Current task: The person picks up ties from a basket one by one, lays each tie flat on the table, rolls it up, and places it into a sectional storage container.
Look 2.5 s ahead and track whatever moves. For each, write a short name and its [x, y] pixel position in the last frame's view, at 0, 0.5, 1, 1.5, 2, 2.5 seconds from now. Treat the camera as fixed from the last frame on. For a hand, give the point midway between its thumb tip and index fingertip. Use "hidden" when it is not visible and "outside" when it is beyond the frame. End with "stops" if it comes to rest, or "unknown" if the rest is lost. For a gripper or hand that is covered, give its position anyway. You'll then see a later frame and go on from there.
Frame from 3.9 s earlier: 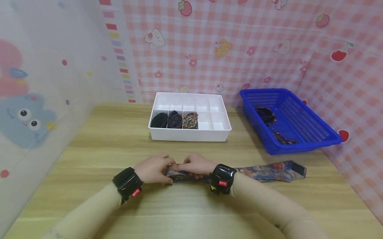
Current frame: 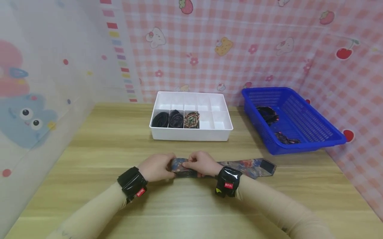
blue and orange floral tie: [184, 167] [184, 168] [194, 169] [191, 168] [182, 166] [194, 169]
left hand: [175, 167] [181, 159] [188, 165] [185, 166] [178, 156] [191, 158]
right hand: [186, 164] [185, 164] [195, 159] [195, 162] [184, 158] [193, 161]

